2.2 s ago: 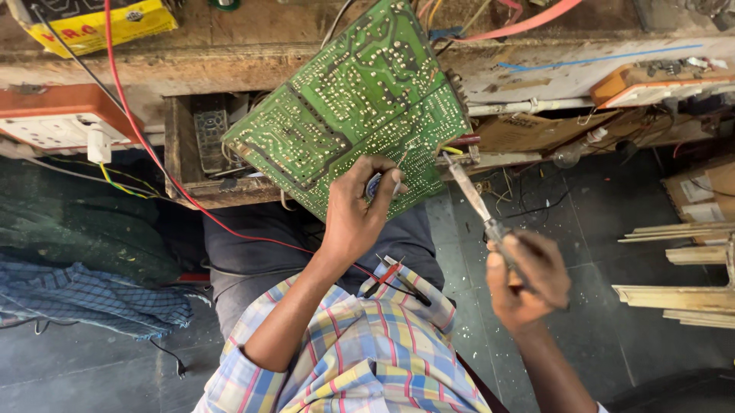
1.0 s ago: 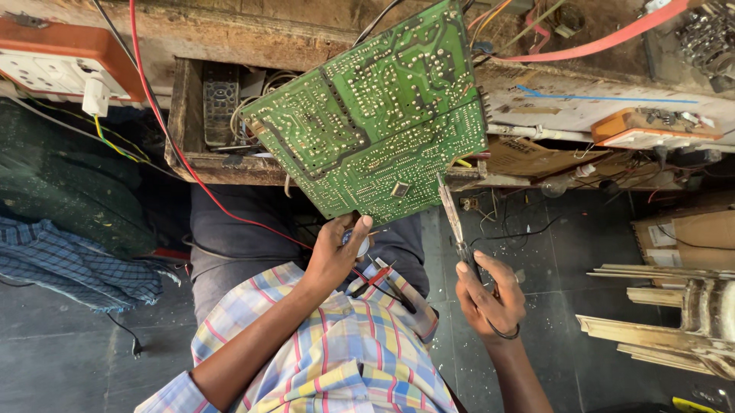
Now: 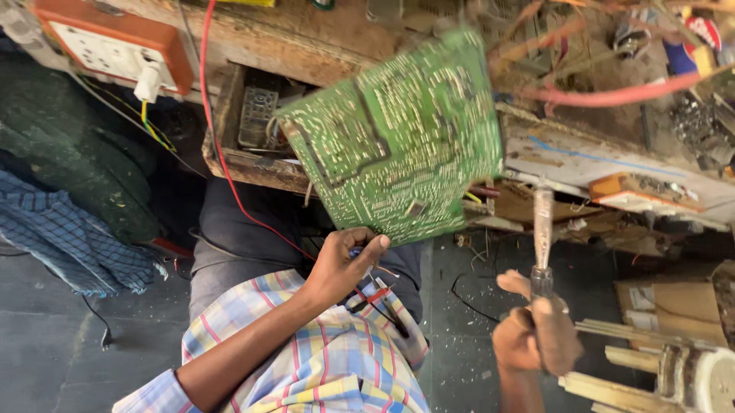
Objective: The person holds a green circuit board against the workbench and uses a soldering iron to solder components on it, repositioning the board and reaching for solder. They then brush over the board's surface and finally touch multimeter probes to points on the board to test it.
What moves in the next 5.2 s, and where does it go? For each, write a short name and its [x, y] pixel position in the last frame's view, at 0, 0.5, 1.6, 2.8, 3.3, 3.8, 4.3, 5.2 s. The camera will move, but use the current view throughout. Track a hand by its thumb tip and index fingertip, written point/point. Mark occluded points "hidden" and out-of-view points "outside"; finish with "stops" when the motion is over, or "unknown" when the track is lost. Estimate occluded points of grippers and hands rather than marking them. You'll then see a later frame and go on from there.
green circuit board: [393, 140] [398, 150] [418, 71] [411, 70] stops
soldering iron: [542, 275] [504, 228] [541, 177] [534, 188] [528, 187] [528, 186] [522, 181] [481, 203]
small blue spool of desoldering wick: [357, 255] [312, 236] [321, 167] [397, 216] stops
left hand: [386, 239]/[378, 255] [346, 234]/[321, 198] [352, 160]/[326, 119] [417, 177]/[428, 209] [416, 174]/[427, 199] stops
right hand: [534, 305]/[544, 295] [438, 233]/[488, 235] [472, 182]/[514, 179] [579, 205]/[561, 198] [578, 206]/[559, 202] [577, 207]/[552, 205] [536, 207]/[554, 199] [479, 229]/[482, 218]

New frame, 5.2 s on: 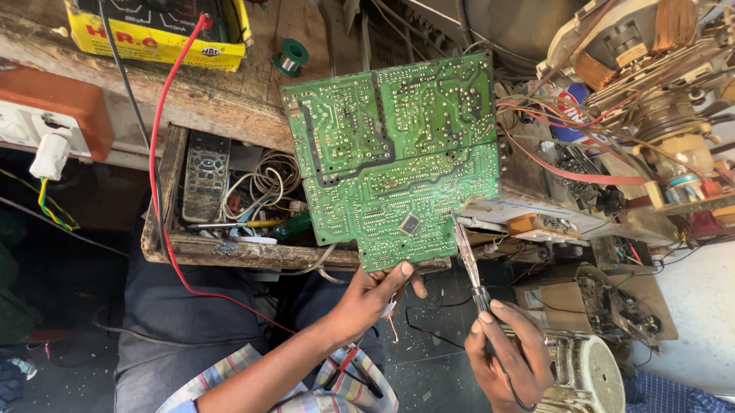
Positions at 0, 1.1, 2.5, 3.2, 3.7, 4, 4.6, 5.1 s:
soldering iron: [480, 295] [512, 291] [545, 197] [547, 215] [544, 225] [543, 229] [523, 278] [516, 280]
right hand: [481, 320]/[486, 313] [518, 318]/[538, 309] [605, 168]/[571, 194] [625, 203]/[587, 217] [621, 220]/[580, 232] [617, 231]/[579, 238] [569, 315]/[570, 291] [549, 321]/[558, 297]

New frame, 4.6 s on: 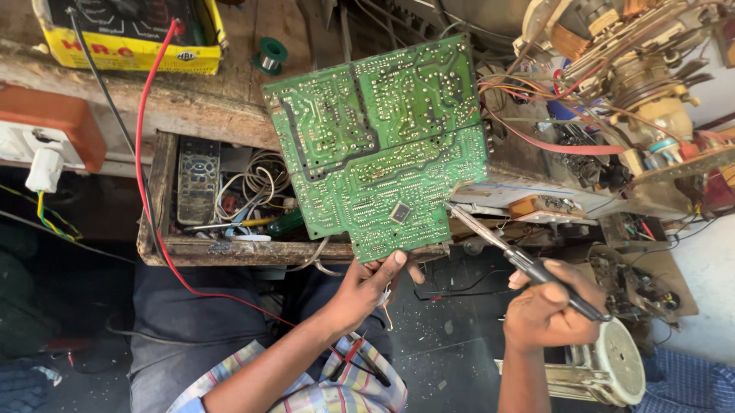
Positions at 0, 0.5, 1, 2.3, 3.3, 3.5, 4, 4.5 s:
soldering iron: [514, 255] [508, 258] [506, 260] [517, 241] [535, 269] [528, 267] [525, 266] [511, 272]
small blue spool of desoldering wick: [384, 296] [387, 295] [387, 294] [384, 296] [389, 220] [390, 219] [389, 212] [406, 235]
left hand: [401, 255]/[418, 262] [401, 255]/[416, 274] [404, 253]/[419, 271] [402, 255]/[420, 258] [416, 211]/[410, 195] [413, 212]/[407, 201] [413, 199]/[404, 195] [425, 221]/[412, 224]
right hand: [559, 288]/[562, 265] [541, 295]/[550, 271] [544, 295]/[544, 273] [574, 259]/[542, 250] [594, 306]/[584, 288] [582, 301]/[568, 283] [575, 311]/[571, 286] [552, 312]/[561, 292]

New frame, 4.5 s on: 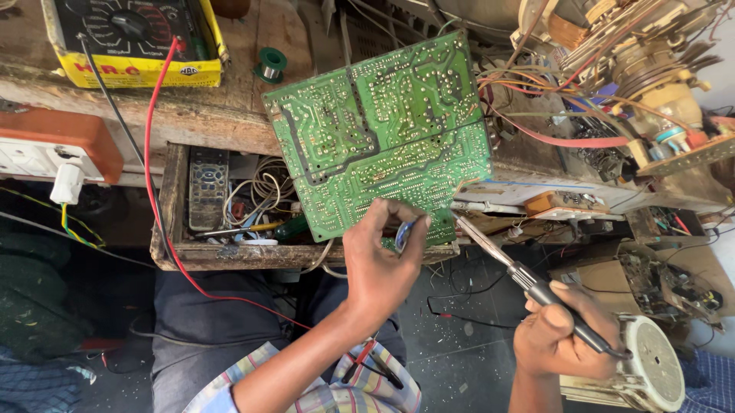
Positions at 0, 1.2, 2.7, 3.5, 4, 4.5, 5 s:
soldering iron: [517, 271] [521, 233] [504, 221] [505, 220] [498, 203] [543, 259] [484, 273]
small blue spool of desoldering wick: [404, 235] [409, 229] [402, 230] [400, 227] [401, 226] [405, 299] [391, 307]
left hand: [423, 220]/[410, 223] [424, 216]/[411, 213] [422, 218]/[406, 213] [419, 214]/[403, 212] [419, 213]/[404, 213] [433, 293]/[416, 292] [397, 256]/[417, 267]
right hand: [560, 312]/[571, 291] [570, 232]/[561, 236] [534, 223]/[543, 221] [538, 227]/[546, 221] [525, 200]/[532, 197] [578, 277]/[587, 265] [490, 303]/[503, 289]

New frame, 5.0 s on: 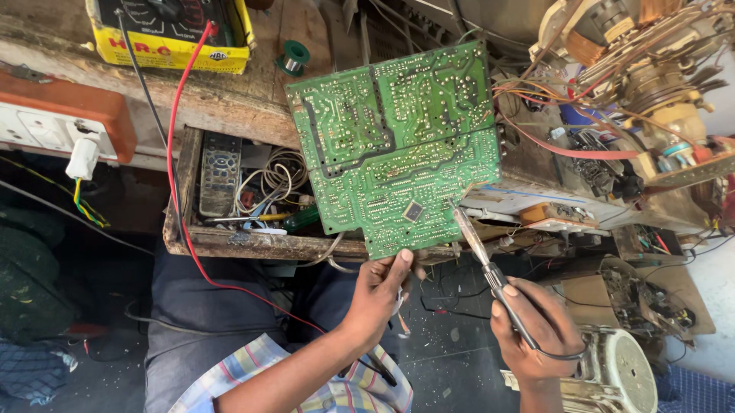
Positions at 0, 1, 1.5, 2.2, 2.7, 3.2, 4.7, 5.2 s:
soldering iron: [491, 272] [481, 279] [484, 279] [486, 276] [551, 236] [541, 201] [543, 193] [552, 194]
left hand: [407, 252]/[425, 263] [403, 252]/[418, 279] [403, 252]/[416, 282] [403, 253]/[416, 282] [402, 253]/[415, 282] [401, 254]/[413, 283] [402, 253]/[414, 283] [402, 255]/[417, 277]
right hand: [496, 301]/[510, 287] [477, 303]/[480, 297] [484, 306]/[489, 298] [490, 304]/[498, 296] [619, 230]/[582, 242] [607, 182]/[575, 201] [609, 166]/[585, 184] [621, 176]/[588, 194]

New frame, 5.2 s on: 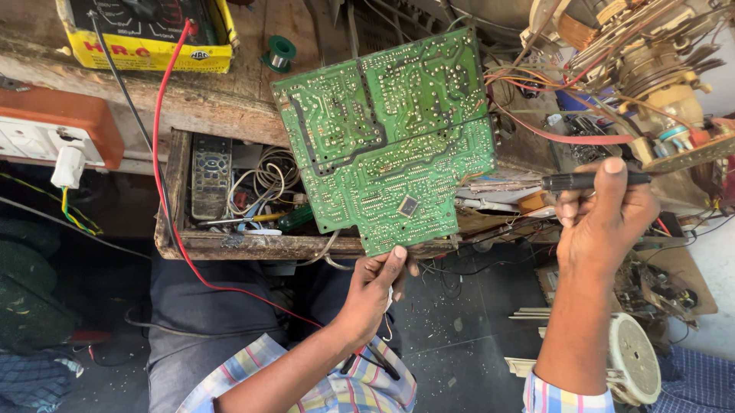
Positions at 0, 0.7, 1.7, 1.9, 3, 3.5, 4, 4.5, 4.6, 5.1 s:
soldering iron: [549, 182] [555, 190] hidden hidden [620, 177] stops
small blue spool of desoldering wick: [389, 296] [389, 295] hidden hidden [428, 317] [415, 280] stops
yellow brush: hidden hidden [639, 246] hidden hidden [597, 199] [533, 189] [543, 174] [514, 183] [503, 185]
left hand: [399, 250]/[415, 271] [400, 248]/[414, 274] outside/[651, 360] outside [447, 268]/[460, 264] [429, 232]/[449, 239] [428, 231]/[451, 244] [430, 231]/[451, 241] [427, 231]/[449, 240] [422, 231]/[446, 244]
right hand: [618, 161]/[585, 181] [626, 167]/[593, 190] [694, 179]/[670, 191] [611, 184]/[606, 188] [442, 221]/[433, 210] [555, 220]/[557, 211] [531, 177]/[524, 181] [526, 166]/[519, 173] [508, 170]/[502, 179] [506, 178]/[506, 178]

